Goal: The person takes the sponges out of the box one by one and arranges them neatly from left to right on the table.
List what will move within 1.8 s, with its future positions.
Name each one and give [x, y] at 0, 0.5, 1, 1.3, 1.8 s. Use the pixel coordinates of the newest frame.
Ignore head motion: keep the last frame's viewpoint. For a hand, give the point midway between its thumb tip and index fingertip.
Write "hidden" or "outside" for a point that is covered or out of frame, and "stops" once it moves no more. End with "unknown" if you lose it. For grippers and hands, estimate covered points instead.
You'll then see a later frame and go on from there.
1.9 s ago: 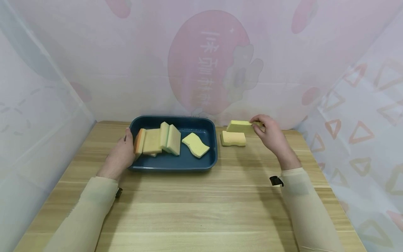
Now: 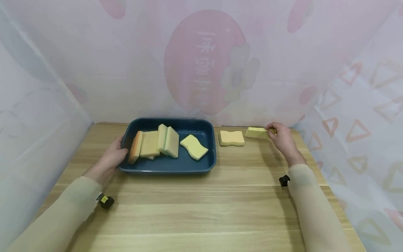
right hand: [260, 131] [260, 138] [258, 143] [257, 143] unknown

